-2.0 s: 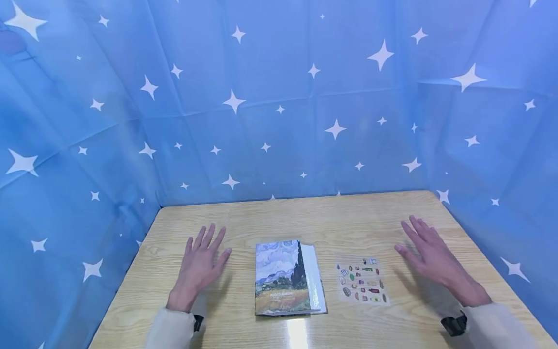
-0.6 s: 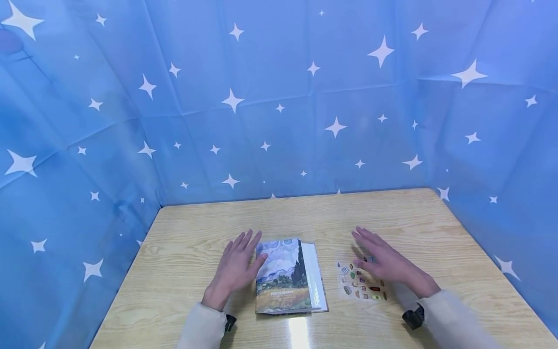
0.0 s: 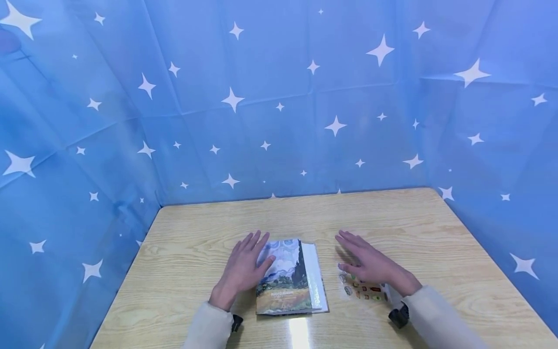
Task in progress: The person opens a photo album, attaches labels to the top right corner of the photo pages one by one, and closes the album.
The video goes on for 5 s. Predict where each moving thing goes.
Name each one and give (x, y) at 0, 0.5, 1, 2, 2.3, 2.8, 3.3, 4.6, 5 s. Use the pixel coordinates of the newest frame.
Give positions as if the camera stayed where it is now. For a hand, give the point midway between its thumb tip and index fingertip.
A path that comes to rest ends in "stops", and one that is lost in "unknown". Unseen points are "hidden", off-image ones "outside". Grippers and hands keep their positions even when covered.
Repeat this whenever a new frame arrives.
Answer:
right hand: (346, 251) (336, 253) (324, 260) (316, 268) unknown

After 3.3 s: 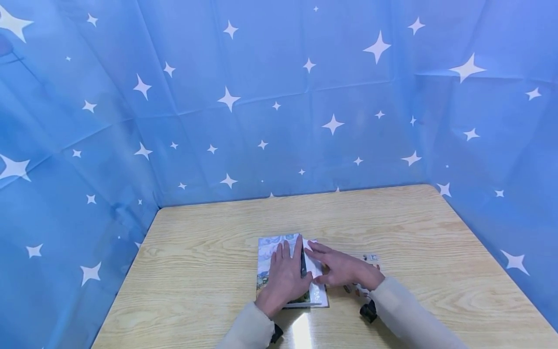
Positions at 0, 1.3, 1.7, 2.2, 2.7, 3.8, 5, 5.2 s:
photo album with landscape painting cover: (293, 271) (293, 270) (293, 271) (291, 270) (287, 272) (274, 270) (265, 273) (265, 274)
left hand: (313, 254) (303, 248) (295, 243) (282, 239) (260, 237) (233, 242) (209, 245) (208, 246)

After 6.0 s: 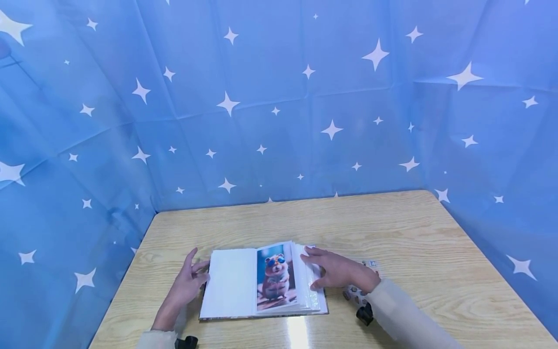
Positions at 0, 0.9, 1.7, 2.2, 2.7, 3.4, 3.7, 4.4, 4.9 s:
left hand: (207, 261) (209, 262) (206, 262) (206, 262) (207, 261) (213, 257) (222, 253) (256, 254) (278, 257)
right hand: (313, 272) (314, 272) (333, 268) (351, 266) (355, 268) (354, 267) (355, 267) (354, 266) (357, 258)

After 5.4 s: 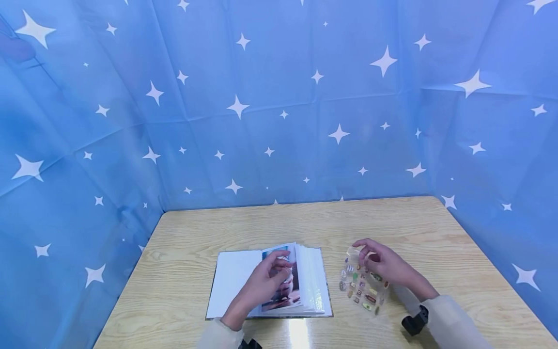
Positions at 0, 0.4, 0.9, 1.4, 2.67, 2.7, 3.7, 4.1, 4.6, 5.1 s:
clear sheet of colorful stickers: (363, 282) (362, 281) (358, 277) (347, 269) (331, 269) (331, 269) (329, 280) (330, 280) (331, 283) (333, 287)
left hand: (297, 261) (306, 265) (316, 266) (319, 262) (312, 250) (312, 250) (318, 254) (320, 256) (322, 256) (324, 258)
right hand: (365, 255) (365, 251) (365, 245) (358, 238) (349, 244) (349, 245) (330, 263) (330, 263) (326, 267) (328, 267)

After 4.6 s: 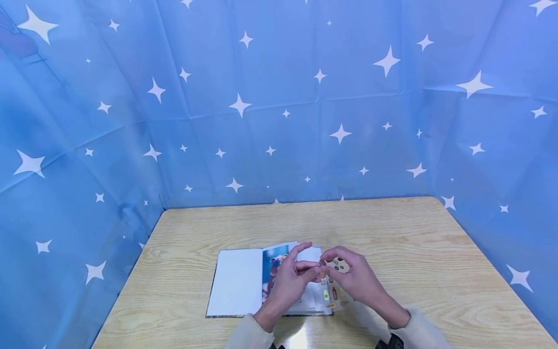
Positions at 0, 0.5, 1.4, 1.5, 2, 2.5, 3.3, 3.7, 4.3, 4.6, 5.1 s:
clear sheet of colorful stickers: (332, 281) (334, 285) (339, 290) (340, 290) (343, 290) (345, 289) (353, 290) (358, 289) stops
small sticker label: (323, 264) (323, 265) (326, 264) (326, 264) (329, 262) (331, 260) (339, 259) stops
left hand: (323, 254) (325, 257) (327, 260) (327, 260) (326, 262) (326, 262) (333, 263) (336, 264) (340, 263) stops
right hand: (328, 266) (329, 266) (334, 264) (335, 264) (338, 263) (340, 260) (348, 257) stops

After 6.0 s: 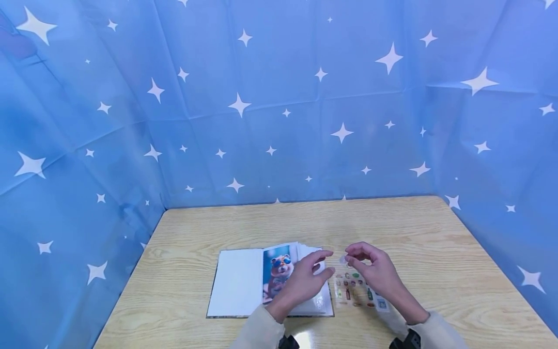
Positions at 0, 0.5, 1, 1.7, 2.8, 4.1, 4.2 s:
small sticker label: (343, 260) (341, 259) (337, 259) (327, 256) (299, 249) stops
left hand: (342, 260) (327, 265) (306, 269) (304, 276) unknown
right hand: (353, 257) (351, 257) (347, 257) (335, 253) (305, 246) (301, 249) (301, 250)

